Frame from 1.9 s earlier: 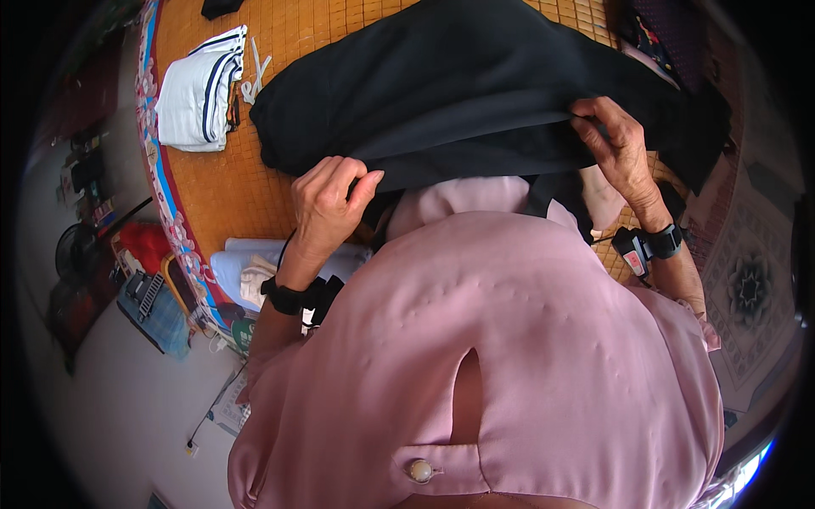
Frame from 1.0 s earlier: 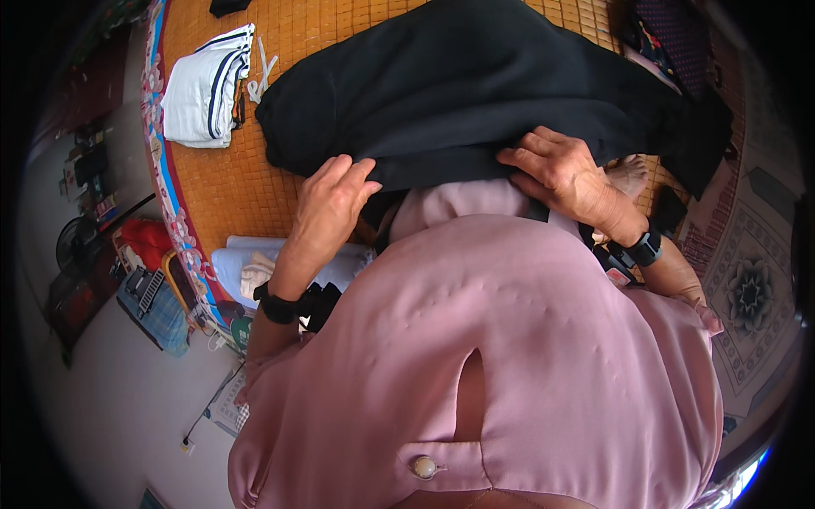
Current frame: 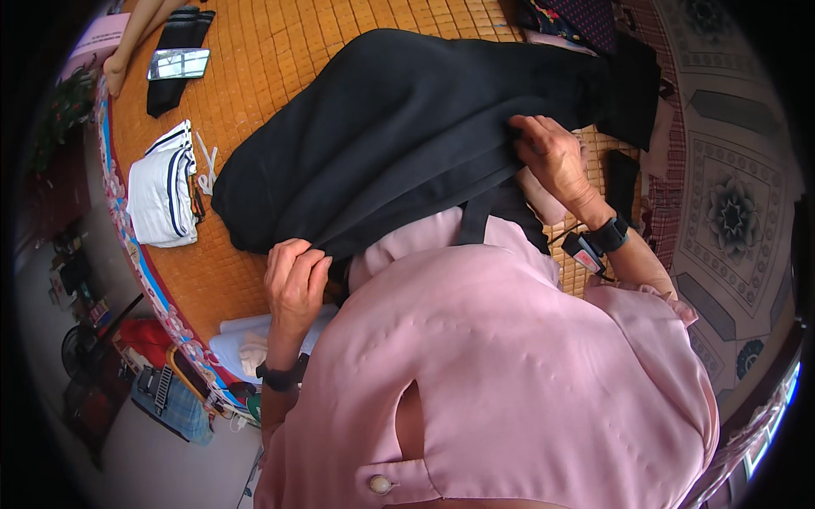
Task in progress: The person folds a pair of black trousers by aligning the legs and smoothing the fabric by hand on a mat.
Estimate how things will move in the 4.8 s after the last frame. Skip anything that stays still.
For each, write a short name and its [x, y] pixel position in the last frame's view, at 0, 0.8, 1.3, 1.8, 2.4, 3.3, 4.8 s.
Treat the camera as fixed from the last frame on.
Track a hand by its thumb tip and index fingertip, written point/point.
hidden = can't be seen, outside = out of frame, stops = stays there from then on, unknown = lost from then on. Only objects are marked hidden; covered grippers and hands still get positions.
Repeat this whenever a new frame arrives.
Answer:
black trousers: [401, 127] [399, 133] [420, 116] [441, 108] [451, 115] [375, 126] [392, 143]
left hand: [325, 259]/[320, 255] [325, 261]/[323, 251] [334, 259]/[336, 252] [351, 249]/[352, 242] [368, 238]/[368, 234] [285, 235]/[287, 240] [248, 235]/[259, 243]
right hand: [526, 144]/[519, 130] [534, 157]/[533, 151] [548, 160]/[541, 147] [575, 131]/[574, 124] [615, 107]/[615, 109] [600, 108]/[588, 109] [577, 123]/[569, 127]

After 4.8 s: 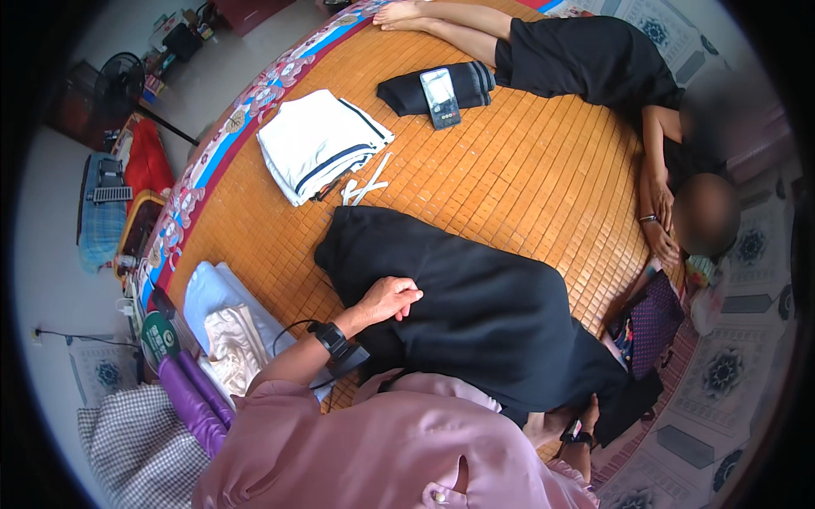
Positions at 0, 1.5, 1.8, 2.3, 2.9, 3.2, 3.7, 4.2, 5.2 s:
black trousers: [484, 312] [483, 309] [484, 310] [487, 317] [506, 306] [519, 297] [520, 324] [518, 301] [544, 338]
left hand: [421, 294]/[415, 303] [425, 295]/[418, 304] [423, 295]/[417, 304] [423, 298]/[419, 306] [484, 292]/[488, 308] [508, 299]/[500, 310] [540, 312]/[524, 321] [518, 321]/[502, 328] [594, 311]/[595, 311]
right hand: [594, 395]/[586, 393] [598, 390]/[589, 389] [599, 396]/[590, 394] [624, 396]/[623, 389] [519, 377]/[528, 358] [528, 379]/[536, 364] [541, 374]/[550, 360] [553, 360]/[561, 350] [539, 402]/[538, 379]

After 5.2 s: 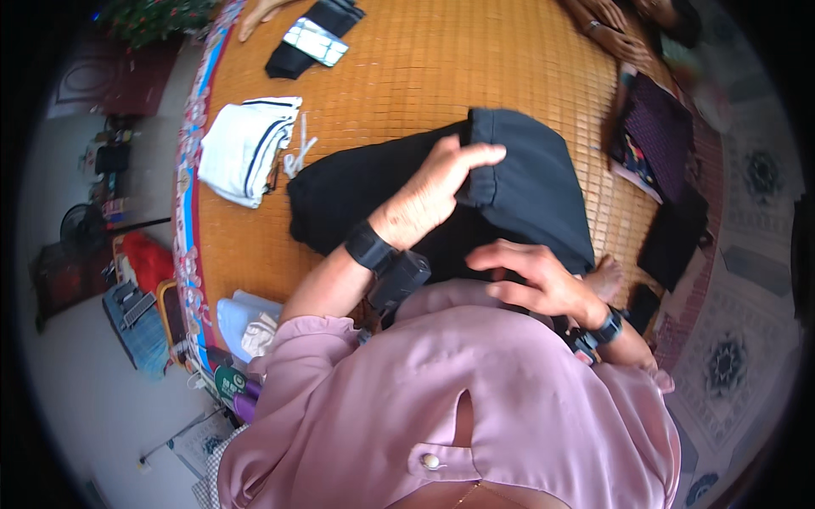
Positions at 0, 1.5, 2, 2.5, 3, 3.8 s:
black trousers: [458, 210] [422, 211] [437, 218] [425, 226] [415, 258] [387, 211]
left hand: [504, 150]/[516, 149] [392, 211]/[397, 195] [423, 204]/[424, 192] [421, 211]/[411, 201] [433, 208]/[412, 165] [329, 197]/[318, 186]
right hand: [495, 290]/[480, 261] [550, 250]/[545, 241] [556, 252]/[557, 238] [537, 279]/[536, 267] [553, 219]/[562, 173] [503, 198]/[500, 172]

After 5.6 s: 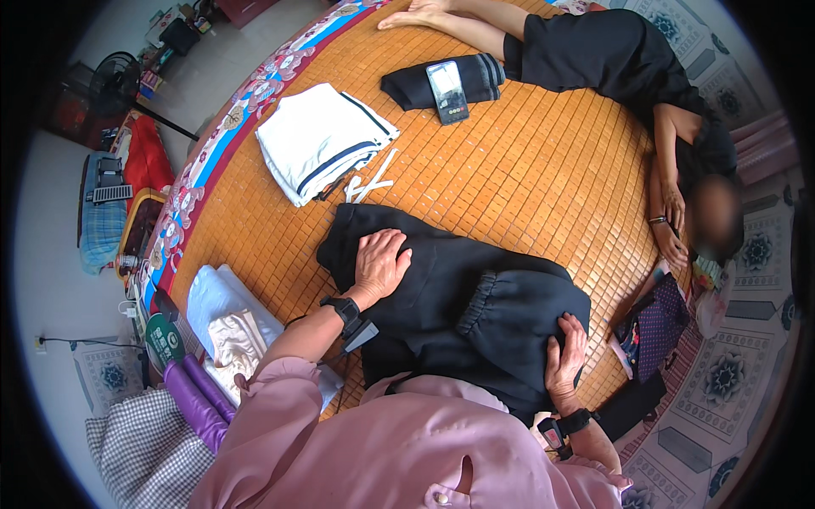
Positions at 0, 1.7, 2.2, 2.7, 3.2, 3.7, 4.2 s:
black trousers: [458, 302] [456, 302] [455, 302] [455, 300] [457, 302] [451, 315] [451, 337]
right hand: [554, 341]/[563, 322] [553, 340]/[562, 322] [553, 340]/[561, 321] [553, 338]/[561, 319] [553, 341]/[561, 323] [548, 352]/[555, 335] [551, 360]/[559, 343]

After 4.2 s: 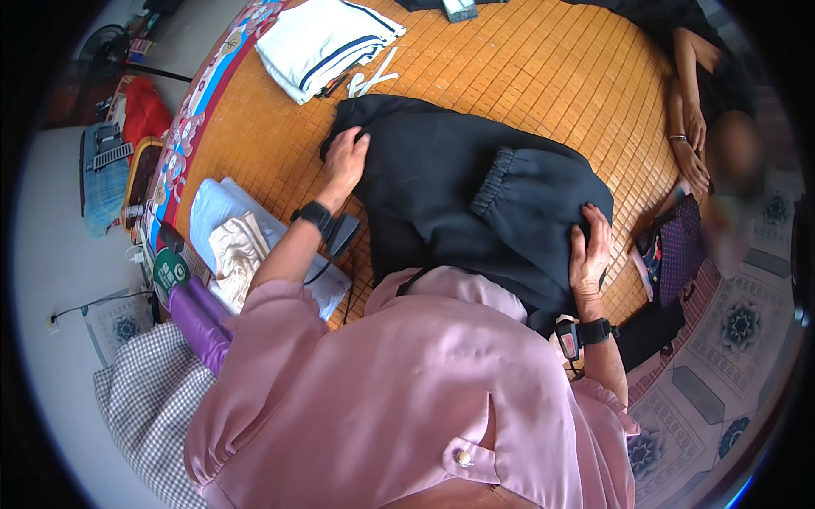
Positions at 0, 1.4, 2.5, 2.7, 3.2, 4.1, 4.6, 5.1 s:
black trousers: [469, 197] [466, 189] [465, 189] [472, 185] [488, 194] [485, 188] [477, 189] [480, 197]
left hand: [367, 136]/[361, 129] [346, 138]/[334, 136] [404, 88]/[397, 90] [421, 101]/[415, 91] [562, 169]/[554, 173] [557, 152]/[551, 151] [508, 136]/[501, 134] [427, 134]/[426, 133]
right hand: [581, 229]/[588, 211] [596, 220]/[604, 201] [596, 207]/[604, 190] [608, 217]/[617, 199] [636, 244]/[648, 228] [641, 249]/[627, 247] [641, 250]/[627, 242] [634, 252]/[621, 245]

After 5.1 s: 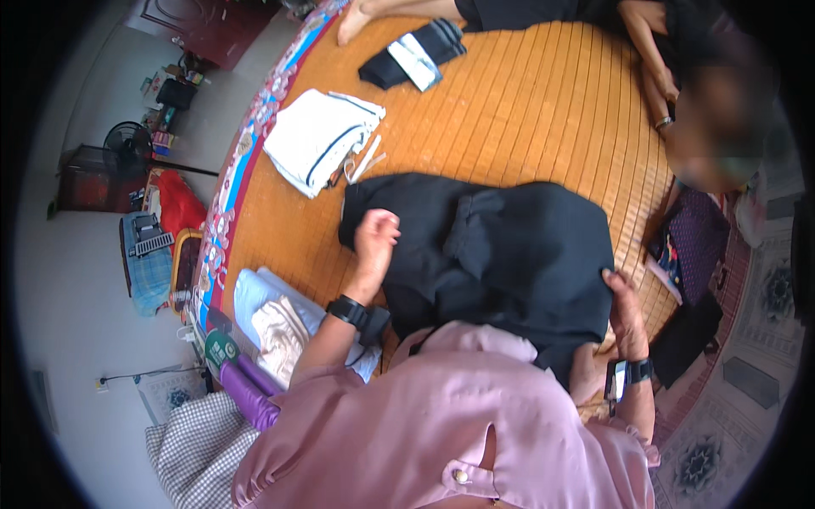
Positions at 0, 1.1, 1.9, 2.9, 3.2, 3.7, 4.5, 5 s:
black trousers: [481, 255] [474, 243] [477, 249] [479, 157] stops
left hand: [392, 222]/[392, 222] [339, 206]/[351, 201] [351, 210]/[368, 207] [375, 204]/[375, 202] [365, 212]/[364, 211] [355, 221]/[353, 216] [438, 269]/[440, 262] [489, 312]/[474, 294]
right hand: [609, 273]/[599, 269] [631, 265]/[630, 256] [604, 274]/[597, 260] [581, 280]/[580, 265] [562, 335]/[571, 315] [540, 362]/[552, 340] [569, 355]/[579, 335] [578, 345]/[585, 328]

